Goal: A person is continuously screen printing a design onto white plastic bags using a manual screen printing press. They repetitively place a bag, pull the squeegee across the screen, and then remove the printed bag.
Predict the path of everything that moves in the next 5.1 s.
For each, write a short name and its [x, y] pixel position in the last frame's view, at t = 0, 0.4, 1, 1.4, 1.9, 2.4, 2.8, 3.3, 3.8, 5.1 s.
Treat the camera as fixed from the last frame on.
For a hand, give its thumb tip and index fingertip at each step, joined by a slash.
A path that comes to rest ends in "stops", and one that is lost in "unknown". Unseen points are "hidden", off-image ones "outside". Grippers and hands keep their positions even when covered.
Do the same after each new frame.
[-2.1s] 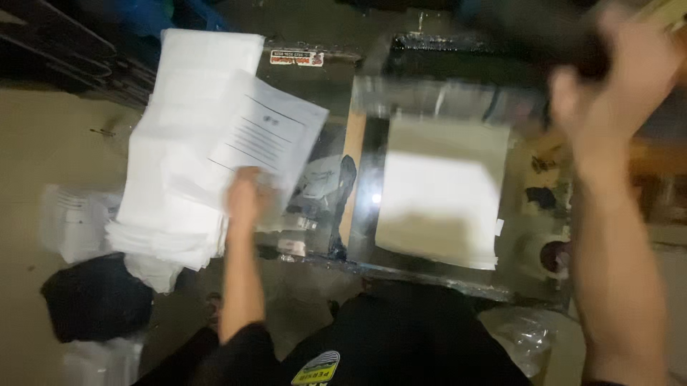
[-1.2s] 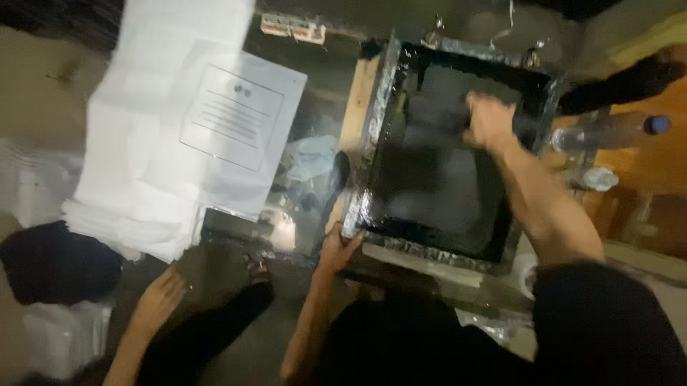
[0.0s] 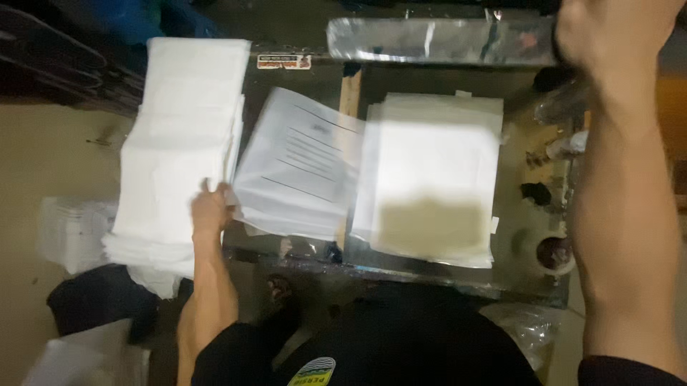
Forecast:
black squeegee: hidden [563, 76] [531, 53] [535, 43] [458, 197] [444, 112] [457, 211] [552, 48] hidden [451, 205]
screen printing frame: hidden [505, 117] [498, 112] [499, 109] [431, 161] [429, 141] [436, 149] [504, 97] hidden [440, 142]
white plastic bag: [301, 166] [256, 177] [256, 177] hidden hidden hidden hidden hidden hidden hidden
white plastic bag: [435, 179] [435, 179] [435, 179] [435, 179] hidden hidden hidden [434, 189] [281, 163] [281, 163]
left hand: [235, 213]/[227, 188] [372, 220]/[349, 212] [400, 181]/[369, 160] [393, 188]/[371, 163] [375, 241]/[350, 214] [360, 219]/[352, 225] [349, 223]/[351, 233] [393, 214]/[385, 206] [242, 205]/[221, 177] [356, 223]/[349, 224]

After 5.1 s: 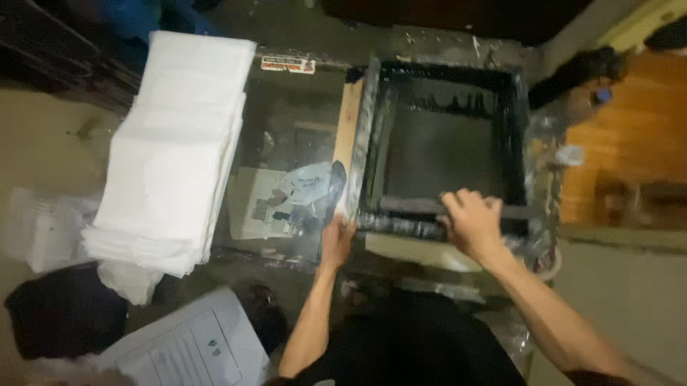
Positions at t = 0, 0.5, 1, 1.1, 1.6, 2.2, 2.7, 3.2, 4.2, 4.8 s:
black squeegee: [453, 208] [569, 34] [529, 84] [522, 92] [438, 215] [442, 205] [575, 78] [514, 88] [452, 97] [520, 141]
screen printing frame: [445, 148] [523, 90] [499, 119] [495, 124] [432, 146] [439, 152] [504, 101] [502, 45] [436, 138] [475, 131]
white plastic bag: hidden [436, 190] [296, 156] [270, 161] [270, 161] hidden hidden hidden hidden hidden
white plastic bag: hidden hidden [447, 202] [447, 202] hidden hidden [432, 190] [297, 161] [251, 178] [251, 178]
left hand: [361, 222]/[352, 223] [399, 224]/[390, 223] [266, 205]/[253, 182] [317, 216]/[305, 195] [372, 234]/[352, 227] [361, 226]/[352, 231] [396, 225]/[389, 216] [250, 193]/[242, 174] [371, 217]/[355, 214] [393, 198]/[369, 186]
right hand: [448, 220]/[451, 204] [547, 95]/[572, 39] unknown

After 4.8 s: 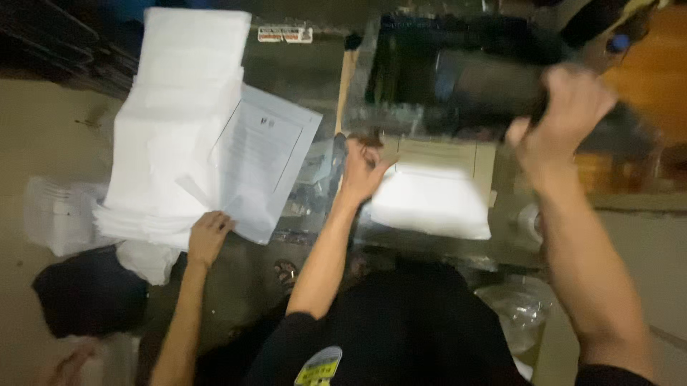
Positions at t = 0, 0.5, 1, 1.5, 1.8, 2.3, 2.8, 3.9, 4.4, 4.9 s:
black squeegee: [526, 91] [524, 90] [522, 89] [465, 32] [460, 62] [447, 178] [453, 61] hidden [499, 96] [445, 155]
screen printing frame: [478, 84] [483, 79] [490, 74] [443, 106] [439, 111] [436, 107] [433, 96] hidden [469, 80] [440, 97]
white plastic bag: [433, 182] [450, 116] [231, 122] [231, 122] [231, 122] hidden hidden hidden hidden hidden
white plastic bag: hidden hidden [443, 182] hidden hidden hidden hidden [428, 139] [260, 142] [260, 142]
left hand: [395, 165]/[371, 154] [371, 174]/[364, 169] [333, 180]/[318, 162] [383, 201]/[371, 177] [380, 202]/[368, 181] [377, 203]/[356, 194] [376, 190]/[356, 185] [372, 172]/[368, 162] [351, 186]/[342, 166] [371, 190]/[357, 191]

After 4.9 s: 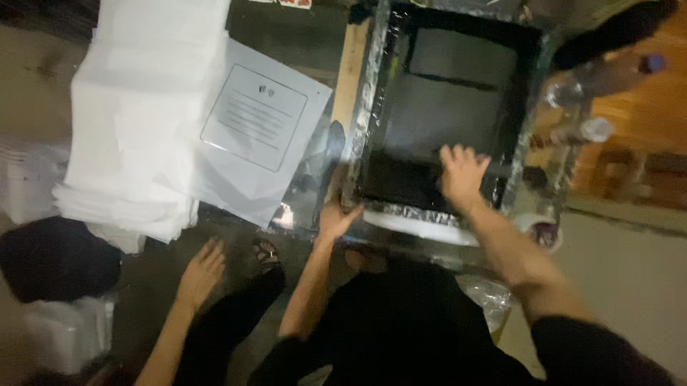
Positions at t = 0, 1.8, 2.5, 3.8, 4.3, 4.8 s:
black squeegee: [445, 172] hidden [445, 185] hidden hidden [453, 178]
screen printing frame: [449, 113] hidden [452, 110] outside [492, 71] [449, 121]
white plastic bag: hidden [329, 140] [164, 296] hidden hidden hidden
white plastic bag: hidden [443, 150] hidden [440, 144] [315, 141] [269, 125]
left hand: [366, 205]/[350, 201] [295, 212]/[290, 191] [359, 192]/[349, 197] [397, 199]/[394, 187] [269, 192]/[268, 176] [379, 213]/[356, 201]

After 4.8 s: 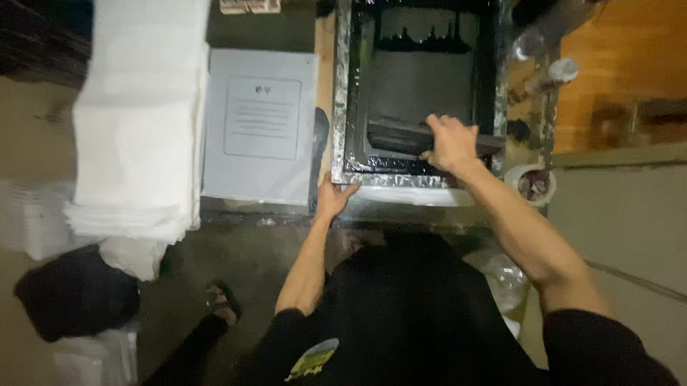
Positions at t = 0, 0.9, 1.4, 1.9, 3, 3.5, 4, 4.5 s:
black squeegee: [435, 135] [463, 112] hidden hidden [433, 24] outside [489, 50] [467, 97]
screen printing frame: [421, 80] [443, 58] outside outside [421, 70] [463, 15] outside [439, 64]
white plastic bag: [421, 118] [421, 118] [426, 101] [282, 109] [76, 278] hidden hidden hidden
white plastic bag: hidden hidden hidden [417, 128] [417, 128] [417, 128] [390, 124] [262, 121]
left hand: [369, 181]/[347, 176] [351, 150]/[337, 141] [385, 151]/[379, 152] [226, 165]/[213, 144] [342, 163]/[338, 171] [373, 143]/[352, 128] [329, 148]/[324, 145] [341, 169]/[328, 153]
right hand: [426, 161]/[431, 128] [463, 127]/[473, 109] outside outside [424, 52]/[429, 26] [514, 25]/outside outside [462, 116]/[467, 81]

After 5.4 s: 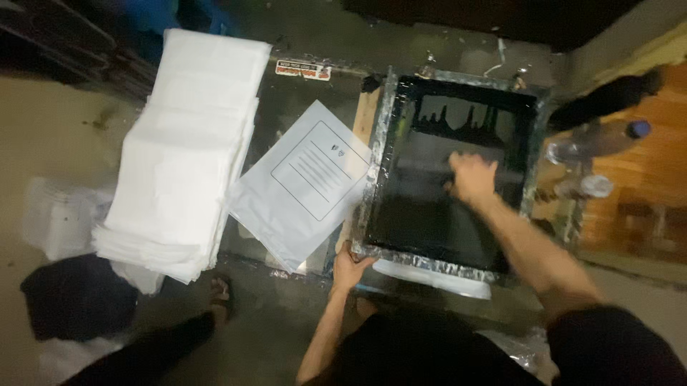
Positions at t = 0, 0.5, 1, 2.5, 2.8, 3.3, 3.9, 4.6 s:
black squeegee: [459, 169] [561, 172] hidden [468, 144] [482, 236] [518, 186] [594, 81] [454, 182]
screen printing frame: [451, 174] [519, 185] hidden [450, 168] [464, 178] [552, 99] [530, 138] [447, 158]
white plastic bag: [435, 293] [435, 293] [466, 203] [93, 338] [93, 338] hidden hidden hidden
white plastic bag: hidden hidden hidden hidden [428, 283] [448, 202] [282, 192] [281, 173]
left hand: [378, 259]/[361, 254] [403, 242]/[388, 226] [391, 234]/[389, 229] [380, 255]/[358, 245] [383, 245]/[360, 238] [409, 245]/[399, 245] [294, 227]/[285, 208] [377, 246]/[357, 239]
right hand: [449, 192]/[454, 163] [548, 201]/[579, 169] unknown

